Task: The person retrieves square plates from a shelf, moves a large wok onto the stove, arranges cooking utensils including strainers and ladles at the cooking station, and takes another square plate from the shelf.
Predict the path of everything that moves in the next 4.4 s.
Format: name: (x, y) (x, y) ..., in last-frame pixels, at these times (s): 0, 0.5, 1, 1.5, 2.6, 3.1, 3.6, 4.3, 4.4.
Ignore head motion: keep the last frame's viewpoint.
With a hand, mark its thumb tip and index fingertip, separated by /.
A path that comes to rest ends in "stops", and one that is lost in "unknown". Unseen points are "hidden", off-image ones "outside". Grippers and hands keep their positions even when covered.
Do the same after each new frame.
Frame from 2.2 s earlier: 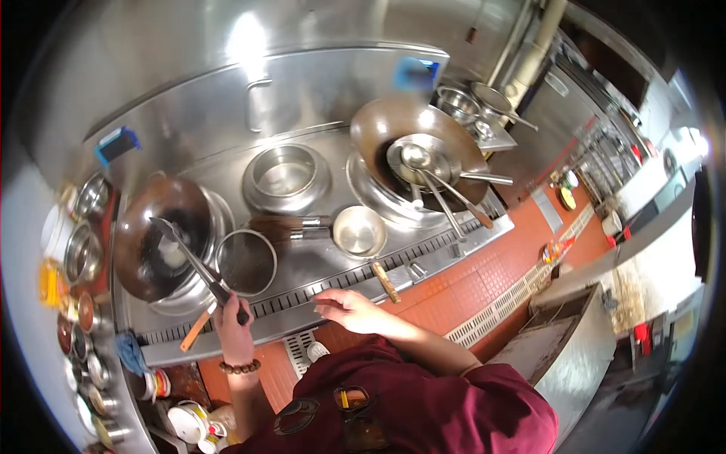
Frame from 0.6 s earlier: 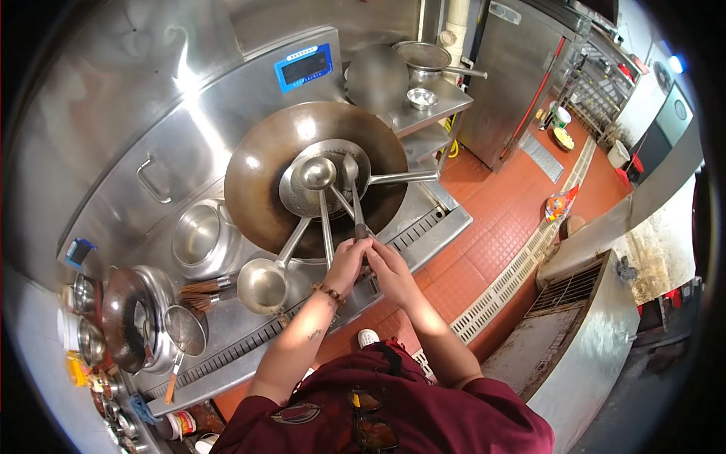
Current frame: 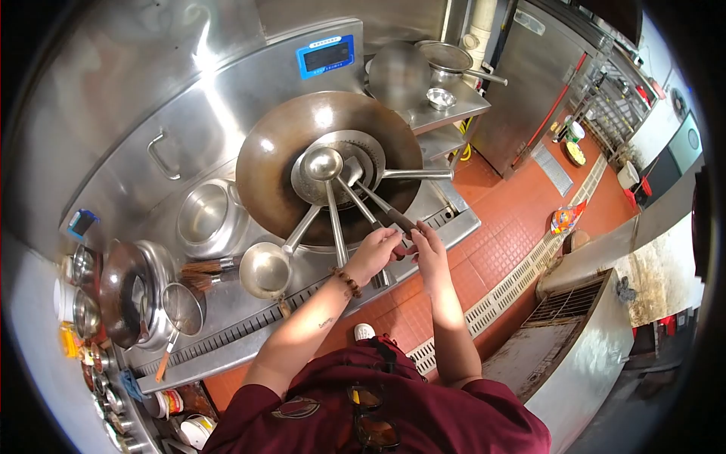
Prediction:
wooden-handled metal spatula: (141, 312) (141, 312) (141, 312) (140, 312) (119, 304) (120, 299) (125, 308) (137, 322) (134, 318)
left hand: (399, 232)/(405, 238) (313, 278)/(324, 276) (182, 347)/(186, 341) (169, 382)/(171, 378) (161, 382)/(164, 378) (155, 367)/(160, 365) (141, 341)/(147, 337) (154, 352)/(161, 348) (155, 353)/(163, 350)
right hand: (416, 232)/(416, 222) (392, 257)/(395, 246) (194, 340)/(195, 338) (136, 331)/(145, 338) (118, 322)/(123, 321) (127, 327)/(129, 321) (146, 345)/(143, 339) (163, 355)/(164, 347) (159, 354)/(164, 350)

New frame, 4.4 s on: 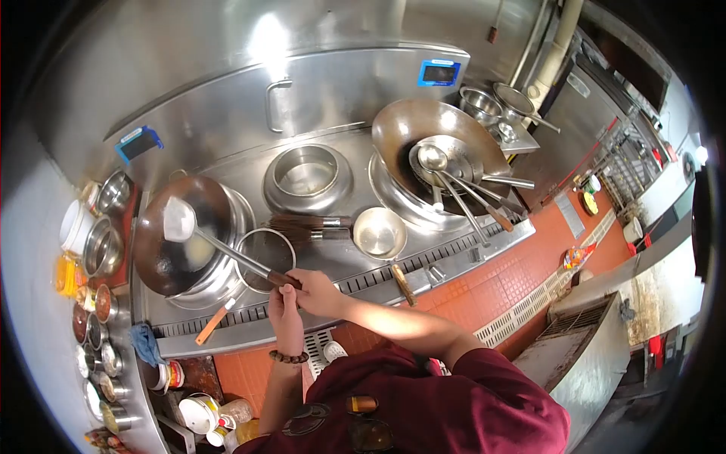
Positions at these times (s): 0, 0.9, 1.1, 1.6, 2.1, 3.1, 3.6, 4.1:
wooden-handled metal spatula: (226, 250) (497, 178) (495, 182) (482, 186) (482, 193) (482, 193) hidden hidden
left hand: (287, 286)/(294, 285) (457, 255)/(456, 251) (465, 255)/(463, 250) (464, 257)/(461, 251) (448, 266)/(447, 260) (504, 331)/(507, 329) (555, 368)/(556, 367) (566, 419)/(566, 420)
right hand: (287, 290)/(291, 286) (515, 218)/(514, 220) (512, 219)/(514, 223) (501, 216)/(502, 218) (503, 235)/(511, 232) (518, 398)/(517, 398) (540, 428)/(536, 427) outside

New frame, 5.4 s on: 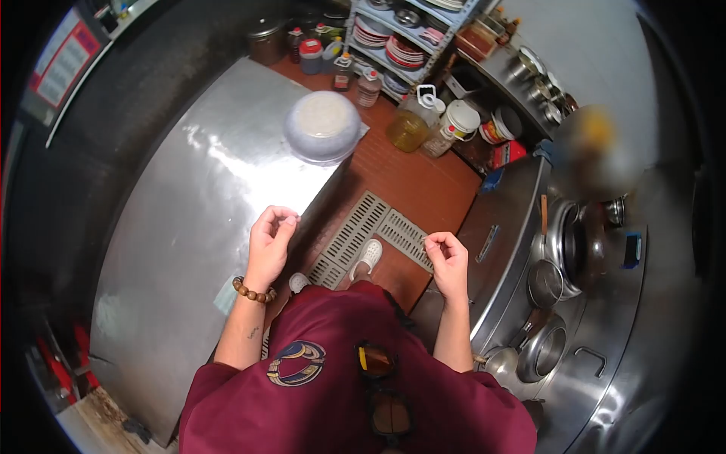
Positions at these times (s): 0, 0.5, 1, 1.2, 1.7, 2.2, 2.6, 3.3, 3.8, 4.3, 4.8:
white square plate: hidden hidden hidden hidden outside outside outside outside outside outside (362, 9)
left hand: (293, 218)/(295, 216) (419, 153)/(417, 153) (456, 131)/(453, 134) (459, 116)/(457, 118) (464, 64)/(463, 66) (438, 34)/(438, 34) (420, 9)/(419, 9) outside outside outside (386, 13)/(368, 12)
right hand: (427, 241)/(427, 241) (499, 192)/(497, 190) (515, 168)/(514, 166) (517, 155)/(515, 153) (517, 100)/(514, 100) (490, 55)/(487, 55) (464, 23)/(463, 20) outside outside outside (398, 3)/(394, 1)

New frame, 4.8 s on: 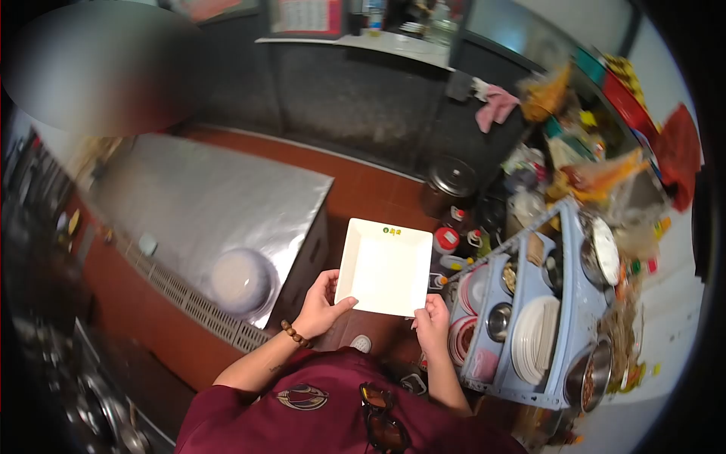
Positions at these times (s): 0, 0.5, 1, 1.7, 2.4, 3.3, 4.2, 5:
white square plate: (385, 267) (213, 314) (157, 338) (117, 285) (104, 267) (83, 258) (85, 222) (110, 200)
left hand: (354, 299)/(345, 275) (190, 357)/(183, 342) (151, 378)/(143, 368) (107, 315)/(103, 308) (95, 293)/(92, 287) (72, 279)/(70, 273) (73, 237)/(73, 232) (94, 205)/(96, 200)
right hand: (418, 307)/(419, 301) (248, 335)/(247, 331) (180, 343)/(179, 340) (132, 282)/(131, 277) (109, 262)/(112, 258) (84, 260)/(87, 257) (86, 222)/(89, 221) (107, 210)/(111, 210)

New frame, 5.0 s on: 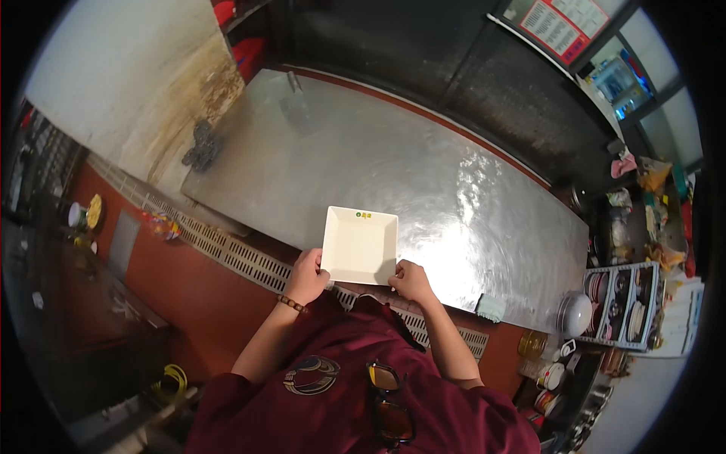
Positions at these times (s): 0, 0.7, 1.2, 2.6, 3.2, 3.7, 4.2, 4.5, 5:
white square plate: (360, 245) (352, 216) (358, 213) stops
left hand: (323, 270)/(324, 256) (311, 229)/(314, 211) (316, 226)/(315, 208) (505, 372)/(512, 368) (538, 370)/(542, 367) (573, 374)/(575, 373) (581, 380)/(582, 379) (590, 379)/(591, 378) (601, 377)/(601, 376)
right hand: (392, 278)/(397, 275) (371, 255)/(380, 248) (376, 254)/(386, 243) (485, 426)/(490, 423) (508, 436)/(513, 433) (547, 428)/(552, 426) (554, 429)/(557, 429) (570, 425)/(572, 424) (585, 413)/(588, 411)

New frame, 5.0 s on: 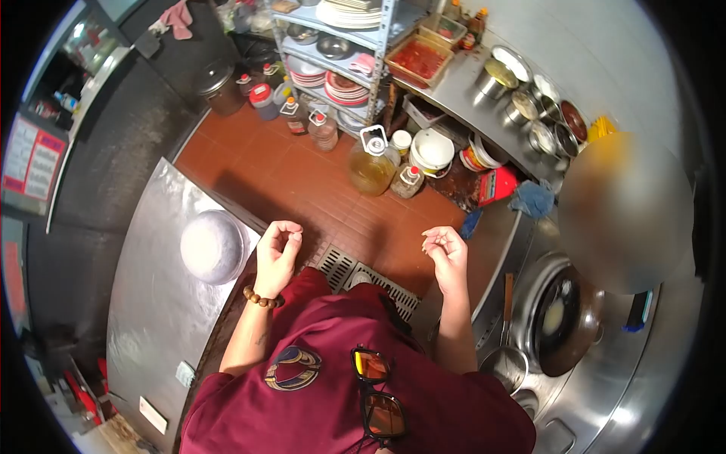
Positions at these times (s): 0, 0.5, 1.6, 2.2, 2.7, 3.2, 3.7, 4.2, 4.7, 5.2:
white square plate: hidden (345, 0) (345, 0) (345, 0) (345, 2) outside (239, 35) (213, 168) (270, 311) (285, 371)
left hand: (299, 234)/(299, 229) (275, 179)/(275, 177) (263, 63)/(263, 61) outside outside outside (227, 52)/(218, 55) (238, 195)/(220, 203) (319, 328)/(309, 338) (332, 376)/(327, 385)
right hand: (429, 244)/(428, 235) (400, 174)/(397, 166) (339, 52)/(339, 44) (351, 9)/(368, 2) (348, 7)/(365, 1) (326, 8)/outside (277, 30)/(273, 26) (250, 128)/(241, 126) (277, 259)/(269, 257) (269, 331)/(264, 328)

